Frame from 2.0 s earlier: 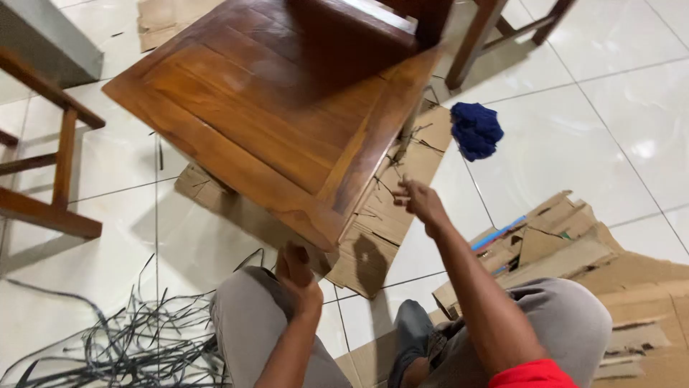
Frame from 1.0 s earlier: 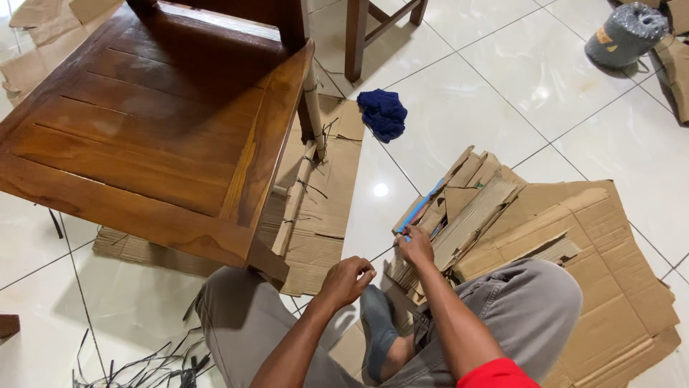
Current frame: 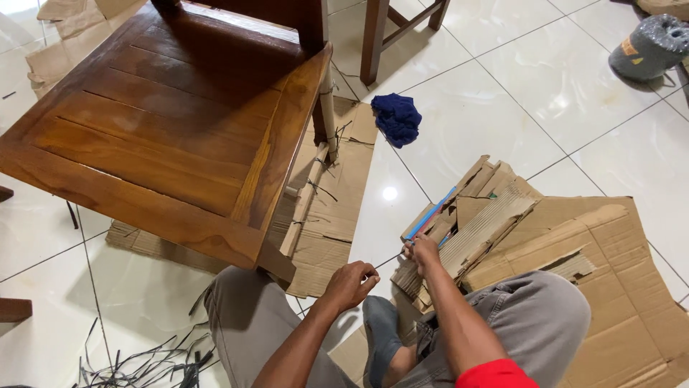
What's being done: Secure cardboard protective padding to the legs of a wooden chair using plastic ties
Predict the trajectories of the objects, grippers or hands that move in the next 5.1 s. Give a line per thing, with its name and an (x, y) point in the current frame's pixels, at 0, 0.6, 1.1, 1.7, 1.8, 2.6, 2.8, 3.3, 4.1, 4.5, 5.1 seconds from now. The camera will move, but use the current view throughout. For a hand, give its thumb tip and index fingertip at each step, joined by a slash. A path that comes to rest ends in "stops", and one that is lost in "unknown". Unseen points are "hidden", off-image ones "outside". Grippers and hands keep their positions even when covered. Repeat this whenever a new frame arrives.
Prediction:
folded brown cardboard strip: (454, 203) (385, 206) (369, 209) (357, 251) (352, 252) (268, 300) (256, 297) (254, 292) (254, 285) (254, 277) (256, 271)
left hand: (374, 280)/(374, 279) (351, 241)/(346, 241) (360, 237)/(355, 237) (369, 262)/(360, 242) (365, 266)/(355, 245) (300, 293)/(273, 279) (283, 289)/(255, 276) (285, 285)/(263, 259) (289, 285)/(259, 246) (275, 261)/(266, 246) (286, 266)/(287, 249)
right hand: (419, 239)/(422, 235) (379, 238)/(384, 241) (360, 284)/(352, 270) (366, 278)/(360, 269) (362, 274)/(358, 259) (314, 275)/(304, 264) (301, 265)/(297, 258) (293, 272)/(287, 252) (279, 277)/(281, 257) (257, 277)/(272, 262) (229, 277)/(250, 262)

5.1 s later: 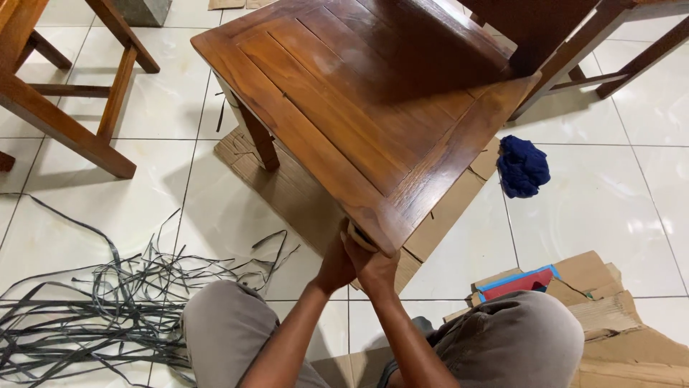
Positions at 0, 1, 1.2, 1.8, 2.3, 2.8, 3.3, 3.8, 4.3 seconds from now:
left hand: (364, 245)/(369, 229) (371, 243)/(373, 230) (372, 246)/(371, 230) (374, 252)/(363, 224) (371, 258)/(350, 219) (345, 273)/(332, 249) (317, 291)/(302, 275) (302, 290)/(288, 278) (300, 244)/(294, 239)
right hand: (332, 231)/(353, 228) (351, 244)/(365, 228) (353, 245)/(363, 228) (351, 251)/(358, 244) (364, 261)/(377, 234) (356, 300)/(364, 291) (336, 318)/(342, 311) (339, 317)/(342, 312) (335, 294)/(337, 292)

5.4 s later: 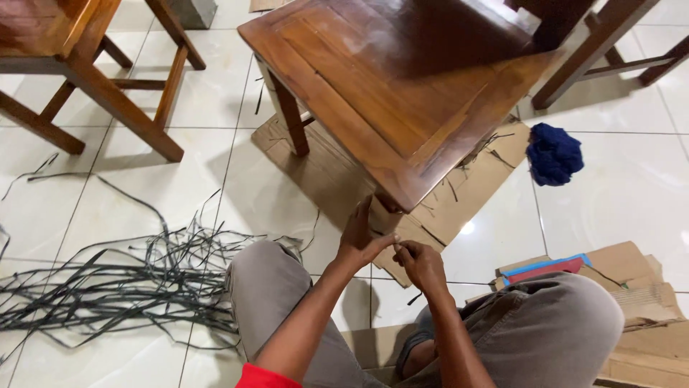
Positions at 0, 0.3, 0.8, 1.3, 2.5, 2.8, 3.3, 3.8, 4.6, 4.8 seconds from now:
short black plastic tie: (394, 244) (408, 240) (431, 227) (410, 225) (394, 247) (392, 242) (391, 241) (379, 231) stops
left hand: (401, 234)/(375, 197) (408, 218)/(387, 196) (412, 216)/(392, 200) (415, 216)/(386, 198) (369, 217)/(381, 199) (370, 212)/(369, 206) (374, 223)/(376, 227) (377, 229)/(381, 227) (377, 232)/(382, 231) (385, 236)/(387, 238)
right hand: (399, 249)/(396, 250) (414, 251)/(411, 247) (444, 227)/(446, 224) (417, 212)/(408, 213) (399, 230)/(397, 217) (398, 231)/(397, 216) (399, 234)/(398, 216) (399, 234)/(401, 212) (402, 236)/(401, 230) (395, 240)/(392, 237)

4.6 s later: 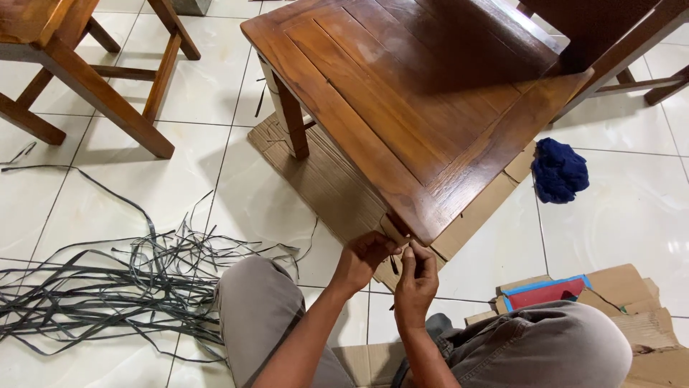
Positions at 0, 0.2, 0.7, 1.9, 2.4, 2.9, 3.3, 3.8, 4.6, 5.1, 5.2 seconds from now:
left hand: (382, 247)/(387, 246) (390, 251)/(392, 253) (391, 250)/(391, 255) (391, 254)/(393, 258) (390, 252)/(395, 256) (391, 261)/(388, 264) (393, 261)/(384, 264) (391, 264)/(384, 265) (385, 272)/(378, 273) (373, 260)/(379, 256) (383, 257)/(381, 258)
right hand: (409, 254)/(407, 246) (401, 258)/(398, 253) (390, 267)/(388, 263) (393, 267)/(392, 264) (398, 275)/(395, 278) (402, 290)/(399, 292) (399, 289)/(399, 286) (399, 259)/(392, 263) (395, 267)/(393, 263) (389, 266)/(390, 267) (390, 265)/(391, 269)

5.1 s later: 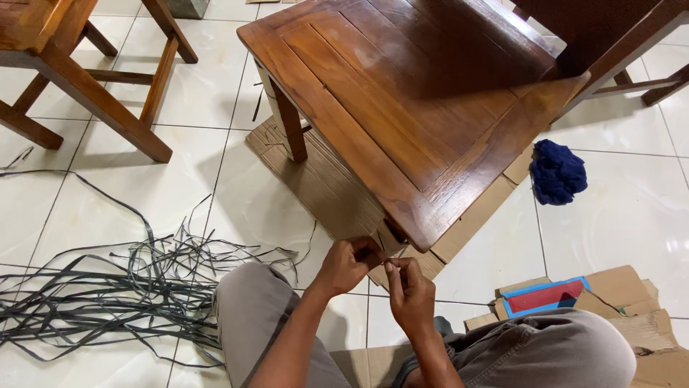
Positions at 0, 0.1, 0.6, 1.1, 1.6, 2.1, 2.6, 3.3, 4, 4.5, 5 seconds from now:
left hand: (373, 261)/(379, 256) (383, 258)/(381, 259) (388, 253)/(390, 258) (392, 255)/(400, 260) (390, 266)/(393, 259) (389, 265)/(384, 267) (375, 248)/(379, 257) (380, 242)/(383, 254) (377, 242)/(380, 250) (389, 264)/(390, 257) (389, 265)/(387, 267)
right hand: (389, 267)/(390, 267) (390, 266)/(391, 269) (398, 265)/(393, 269) (402, 261)/(397, 269) (401, 261)/(398, 271) (397, 266)/(394, 268) (413, 255)/(417, 252) (404, 261)/(392, 259) (410, 256)/(399, 257) (406, 264)/(394, 262) (401, 268)/(391, 266)

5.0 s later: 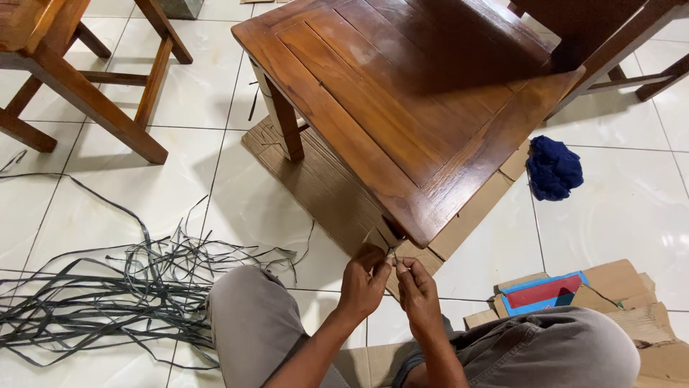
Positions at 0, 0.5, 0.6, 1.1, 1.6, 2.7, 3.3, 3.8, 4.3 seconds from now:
left hand: (389, 264)/(386, 266) (384, 258)/(387, 259) (386, 258)/(390, 259) (397, 265)/(396, 264) (397, 276)/(395, 272) (388, 273)/(380, 277) (388, 266)/(381, 262) stops
right hand: (400, 267)/(390, 265) (399, 269)/(391, 266) (398, 271)/(390, 267) (392, 278)/(386, 265) (402, 256)/(401, 259) (398, 260)/(403, 261) (399, 263)/(400, 263) (398, 266)/(394, 260) (395, 274)/(392, 263)

